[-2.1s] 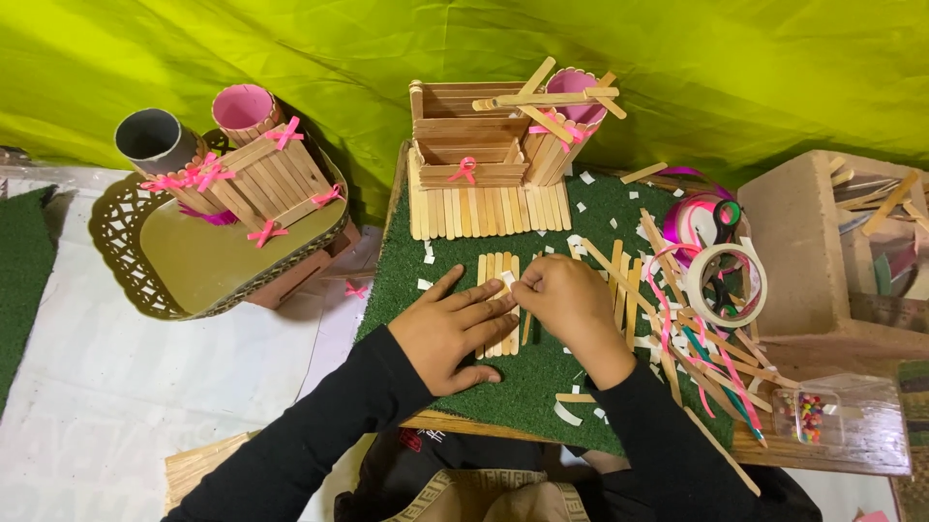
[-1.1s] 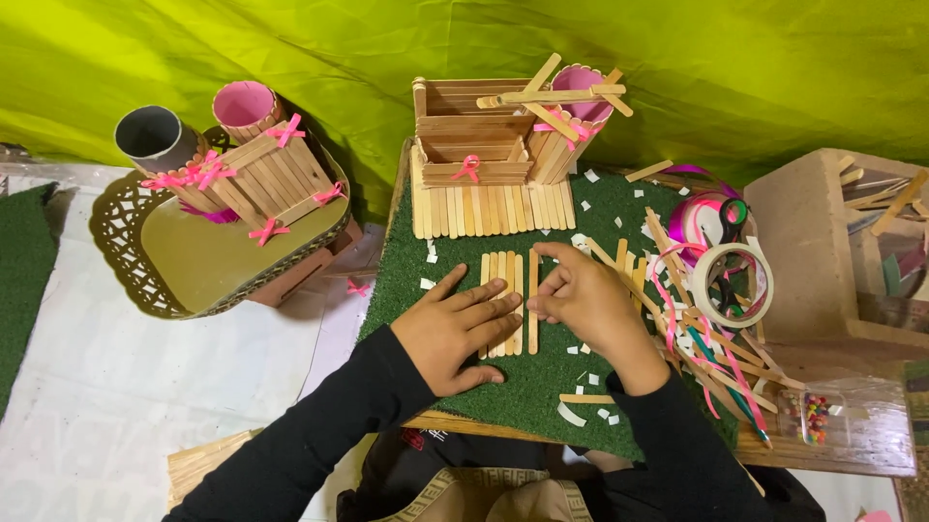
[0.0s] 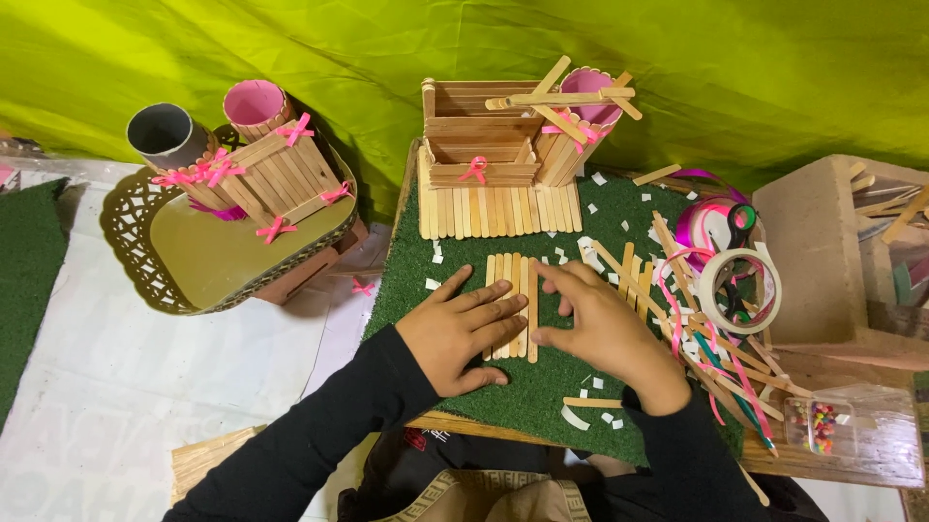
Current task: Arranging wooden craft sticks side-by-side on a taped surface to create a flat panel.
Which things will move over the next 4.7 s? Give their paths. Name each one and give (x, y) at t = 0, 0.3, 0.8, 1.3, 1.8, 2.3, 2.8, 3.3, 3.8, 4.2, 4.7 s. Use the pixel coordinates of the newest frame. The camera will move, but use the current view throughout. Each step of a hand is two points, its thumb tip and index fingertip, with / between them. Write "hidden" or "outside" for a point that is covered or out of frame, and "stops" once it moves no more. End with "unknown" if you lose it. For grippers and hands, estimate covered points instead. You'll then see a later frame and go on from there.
pale wooden craft stick: (629, 278) (629, 278) (629, 278) (629, 278) (626, 277) (621, 279) (552, 313) (552, 311) (546, 312) stops
left hand: (510, 385)/(518, 320) (510, 384)/(517, 321) (512, 385)/(521, 321) (514, 388)/(526, 322) (514, 399)/(526, 316) (494, 326)/(503, 312) (500, 319)/(502, 315) (499, 321)/(500, 317) (524, 393)/(533, 328) (520, 401)/(531, 329) (520, 400)/(531, 328)
right hand: (539, 337)/(539, 271) (533, 351)/(535, 290) (536, 349)/(533, 289) (539, 350)/(534, 289) (630, 298)/(630, 276) (635, 303)/(626, 281) (564, 329)/(553, 283) (567, 328)/(556, 283) (559, 328)/(547, 289) (554, 331)/(550, 288) (548, 335)/(548, 291)

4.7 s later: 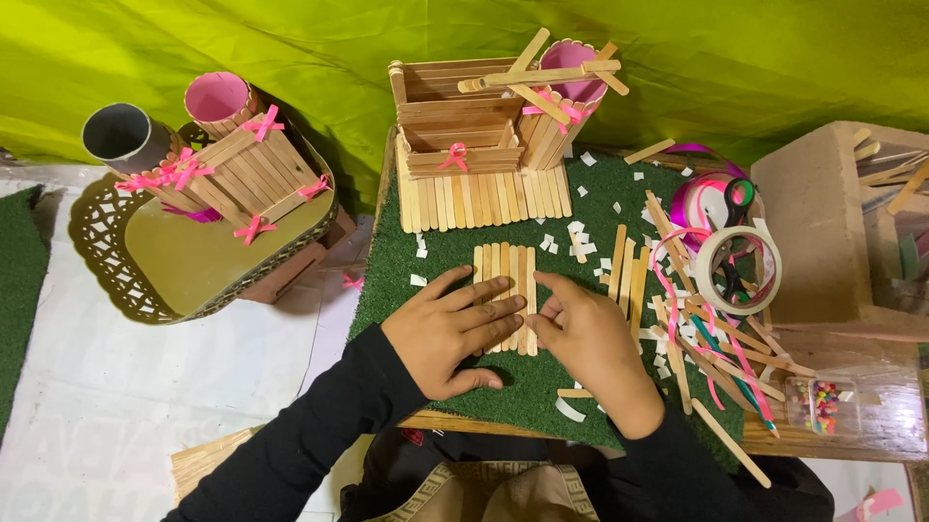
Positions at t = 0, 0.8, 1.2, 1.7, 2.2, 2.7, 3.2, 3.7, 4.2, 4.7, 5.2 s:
pale wooden craft stick: (626, 284) (626, 284) (626, 284) (626, 284) (626, 284) (642, 296) (565, 298) (543, 300) stops
left hand: (509, 393)/(519, 318) (510, 390)/(517, 316) (508, 393)/(514, 317) (508, 389)/(513, 314) (517, 371)/(525, 317) (512, 373)/(518, 312) (514, 409)/(533, 318) (509, 414)/(530, 320) (510, 413)/(530, 319) (493, 331)/(492, 282) (479, 305)/(484, 280)
right hand: (538, 323)/(538, 278) (533, 319)/(523, 293) (529, 321)/(512, 290) (580, 284)/(577, 259) (624, 273)/(622, 256) (642, 288)/(653, 269) (575, 290)/(572, 250) (553, 295)/(545, 258) (551, 296)/(548, 261) (593, 271)/(572, 260) (569, 291)/(544, 283)

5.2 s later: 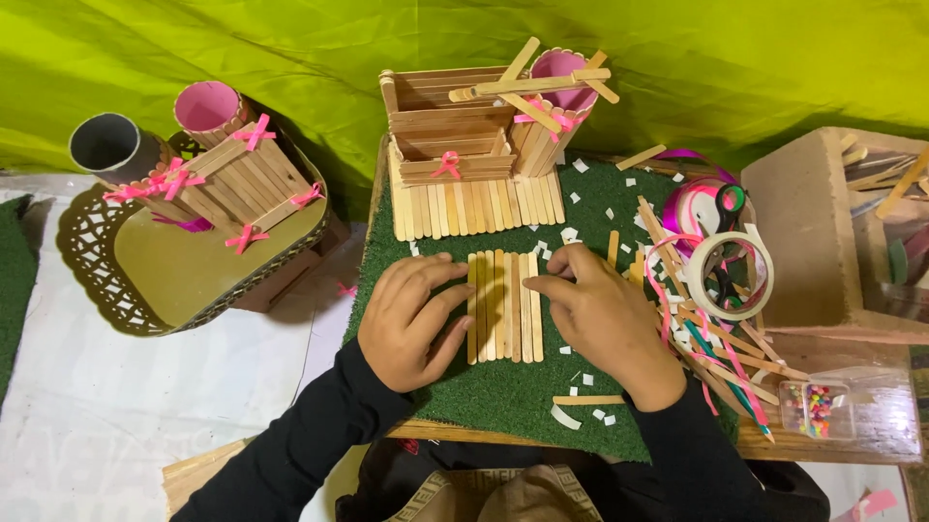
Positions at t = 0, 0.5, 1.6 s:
right hand: (562, 297)/(537, 288) (557, 296)/(518, 282) (544, 300)/(495, 280)

